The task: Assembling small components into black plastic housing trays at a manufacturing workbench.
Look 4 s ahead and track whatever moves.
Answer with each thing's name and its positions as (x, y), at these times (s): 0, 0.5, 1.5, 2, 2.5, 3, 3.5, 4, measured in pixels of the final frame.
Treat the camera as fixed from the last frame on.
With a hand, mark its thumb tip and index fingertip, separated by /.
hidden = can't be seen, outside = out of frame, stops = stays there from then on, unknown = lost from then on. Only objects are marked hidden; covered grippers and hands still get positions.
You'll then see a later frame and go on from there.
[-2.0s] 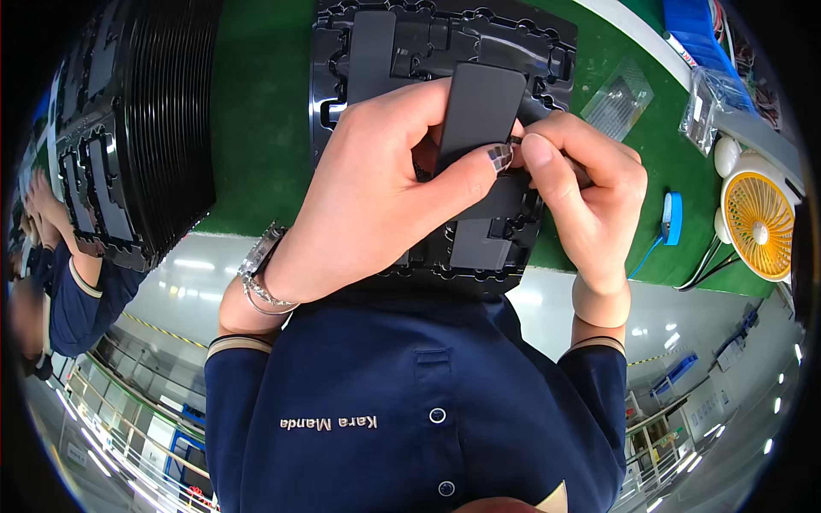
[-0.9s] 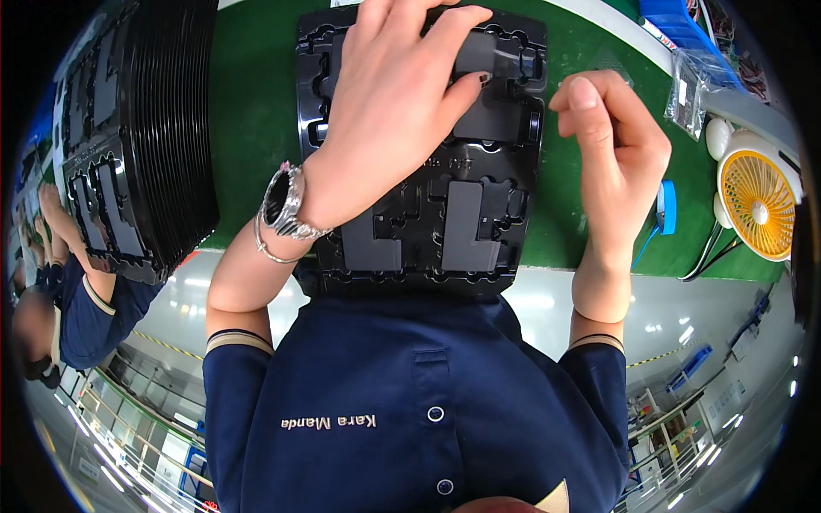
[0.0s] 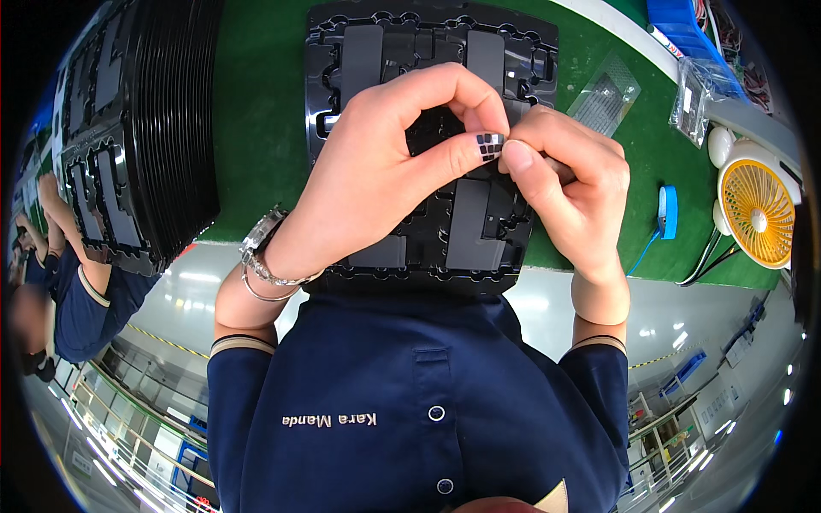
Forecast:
dark gray L-shaped housing: (378, 250) (365, 238) (397, 203) (407, 194) (408, 194) (403, 193) (360, 233) (361, 235)
left hand: (487, 145)/(485, 130) (356, 223)/(373, 188) (420, 199)/(431, 177) (426, 194)/(437, 171) (424, 200)/(432, 176) (418, 198)/(428, 176) (347, 228)/(353, 178) (407, 223)/(415, 161)
right hand: (502, 148)/(508, 153) (498, 166)/(506, 175) (461, 176)/(465, 183) (459, 183)/(464, 187) (457, 184)/(462, 188) (454, 179)/(467, 174) (467, 162)/(480, 163) (427, 217)/(435, 213)

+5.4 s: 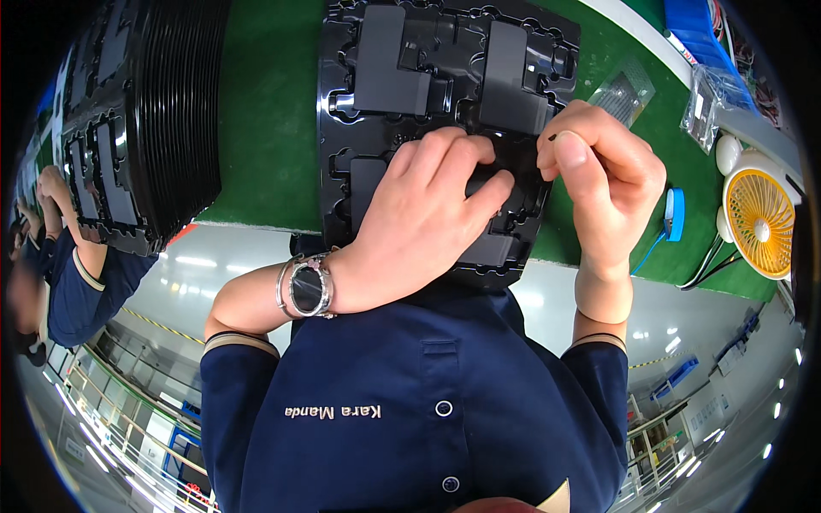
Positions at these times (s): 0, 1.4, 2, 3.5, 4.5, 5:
black plastic tray: (444, 135) (444, 135) (444, 135) (444, 135) (326, 83) (113, 122)
dark gray L-shaped housing: (380, 67) (380, 67) (380, 67) (380, 67) (178, 3) (76, 95)
dark gray L-shaped housing: (505, 85) (505, 85) (505, 85) (505, 85) outside (124, 49)
dark gray L-shaped housing: (364, 199) (364, 199) (364, 199) (364, 199) (242, 226) (97, 195)
dark gray L-shaped housing: (480, 224) (432, 181) (431, 183) (488, 226) (416, 266) (138, 170)
left hand: (474, 202)/(507, 177) (447, 184)/(456, 165) (446, 186)/(458, 170) (334, 136)/(304, 84) (144, 173)/(137, 98) (66, 173)/(66, 148)
right hand: (548, 137)/(548, 149) (482, 170)/(487, 176) (482, 174)/(483, 178) (524, 76)/(525, 90) (683, 98)/(654, 105) (624, 74)/(600, 94)

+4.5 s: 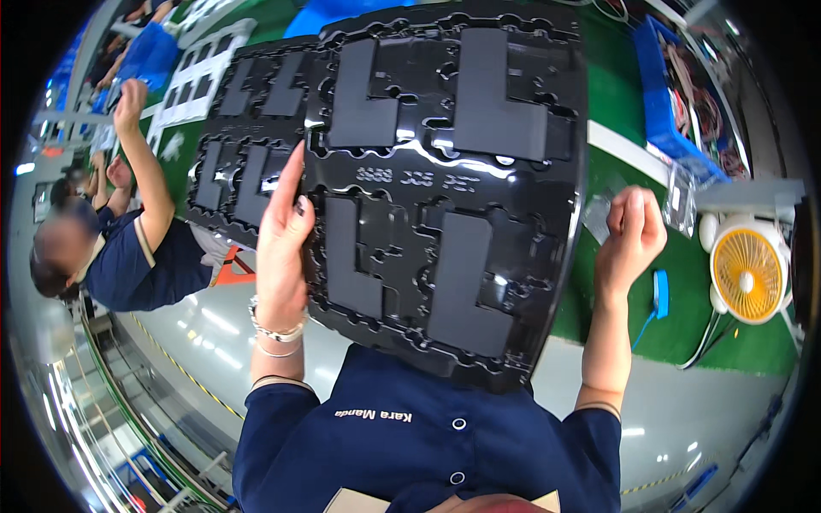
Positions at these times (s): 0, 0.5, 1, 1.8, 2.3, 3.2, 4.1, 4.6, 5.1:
black plastic tray: (430, 186) (235, 150) (255, 143) (250, 129) stops
dark gray L-shaped housing: (355, 103) (213, 106) (237, 96) (241, 87) stops
dark gray L-shaped housing: (488, 105) (265, 98) (287, 93) (280, 89) stops
dark gray L-shaped housing: (345, 260) (198, 198) (218, 183) (209, 178) stops
dark gray L-shaped housing: (463, 290) (247, 199) (257, 194) (251, 188) stops
dark gray L-shaped housing: hidden (457, 179) (457, 179) (457, 179) (457, 179) (454, 185) (497, 238) stops
left hand: (314, 192)/(303, 146) (183, 161)/(187, 143) (200, 148)/(200, 127) (490, 246)/(505, 192) (498, 246)/(514, 194) (444, 157)/(465, 136) (495, 245)/(505, 231) (495, 245)/(506, 228) unknown
right hand: (633, 190)/(616, 202) (595, 186)/(583, 203) (577, 193)/(568, 210) (503, 253)/(505, 254) (504, 250)/(509, 253) (526, 243)/(530, 250) (523, 238)/(523, 242) (522, 239)/(522, 243) unknown

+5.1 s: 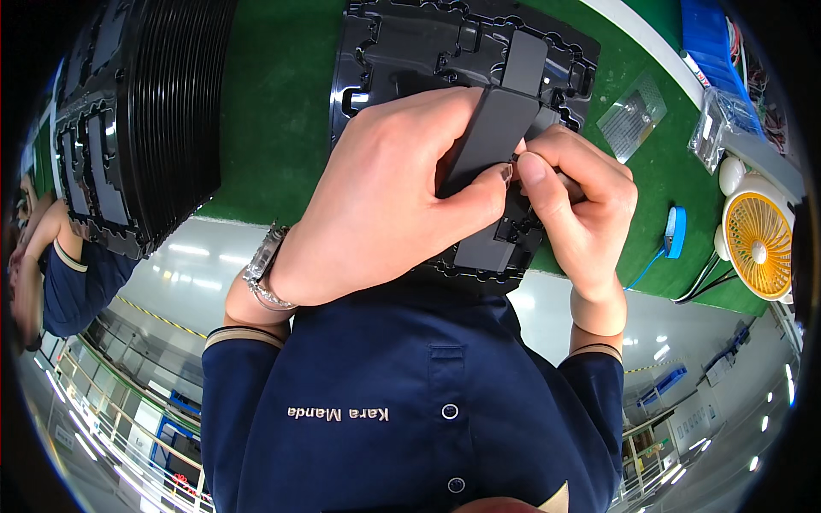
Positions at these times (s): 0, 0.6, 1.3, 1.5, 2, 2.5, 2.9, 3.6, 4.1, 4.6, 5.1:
dark gray L-shaped housing: (472, 154) (461, 149) (406, 67) (394, 58) stops
dark gray L-shaped housing: (523, 77) (523, 77) (523, 77) (523, 77) (523, 77) (527, 94) (527, 112) (508, 137) (514, 141) (510, 140) (505, 81)

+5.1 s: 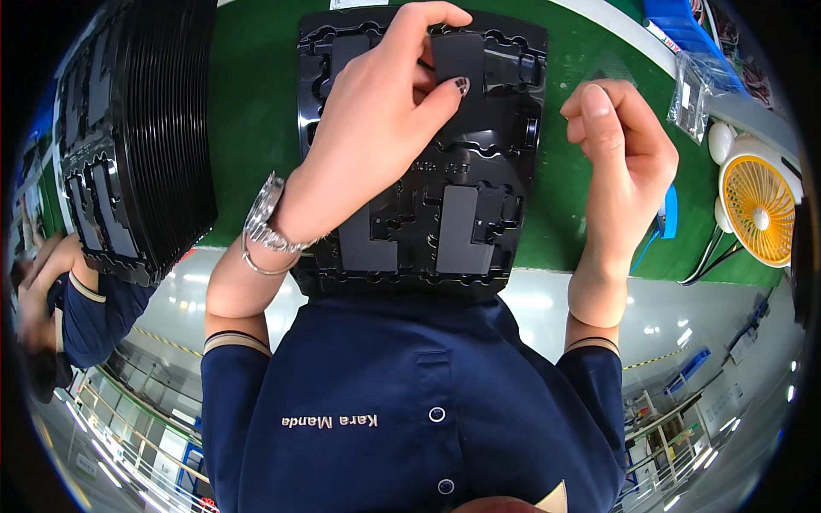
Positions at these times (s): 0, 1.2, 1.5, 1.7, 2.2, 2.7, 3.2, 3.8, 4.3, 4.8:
dark gray L-shaped housing: (359, 240) (359, 240) (359, 240) (359, 240) (359, 240) (359, 240) (359, 241) (374, 237) (413, 173) (425, 166)
left hand: (465, 108)/(476, 59) (435, 150)/(464, 108) (419, 167)/(419, 144) (430, 168)/(430, 151) (430, 174)/(433, 157) (381, 175)/(385, 160) (353, 219)/(370, 188) (377, 255)/(385, 235) (444, 181)/(454, 150) (450, 177)/(458, 149)
right hand: (581, 88)/(570, 103) (493, 159)/(507, 167) (464, 170)/(477, 176) (456, 174)/(466, 177) (458, 175)/(473, 180) (470, 179)/(490, 187) (457, 181)/(478, 191) (444, 193)/(463, 202) (469, 163)/(470, 170) (477, 152)/(477, 159)

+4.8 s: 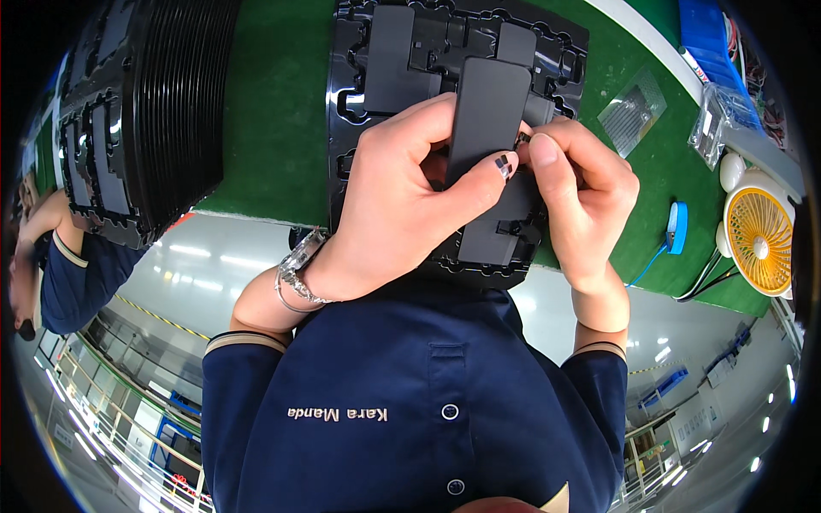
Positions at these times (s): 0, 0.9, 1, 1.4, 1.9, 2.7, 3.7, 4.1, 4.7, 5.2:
dark gray L-shaped housing: (485, 144) (488, 145) (478, 142) (380, 184) (379, 218) (371, 197) (371, 197) (371, 197) (371, 197) hidden
dark gray L-shaped housing: (484, 239) (484, 239) (484, 239) (484, 239) (484, 239) (484, 239) (483, 224) (475, 225) (450, 181) (452, 181)
left hand: (500, 161)/(511, 134) (498, 160)/(507, 131) (492, 159)/(502, 131) (387, 187)/(370, 116) (385, 203)/(382, 153) (445, 198)/(451, 134) (476, 214)/(509, 189) (483, 237)/(494, 217) (468, 177)/(477, 158) (462, 182)/(471, 165)
right hand: (528, 141)/(525, 148) (527, 140)/(526, 147) (533, 135)/(530, 143) (561, 134)/(547, 148) (486, 175)/(489, 179) (457, 200)/(475, 203) (562, 147)/(570, 168) (540, 153)/(548, 169) (497, 169)/(494, 173) (495, 169)/(493, 174)

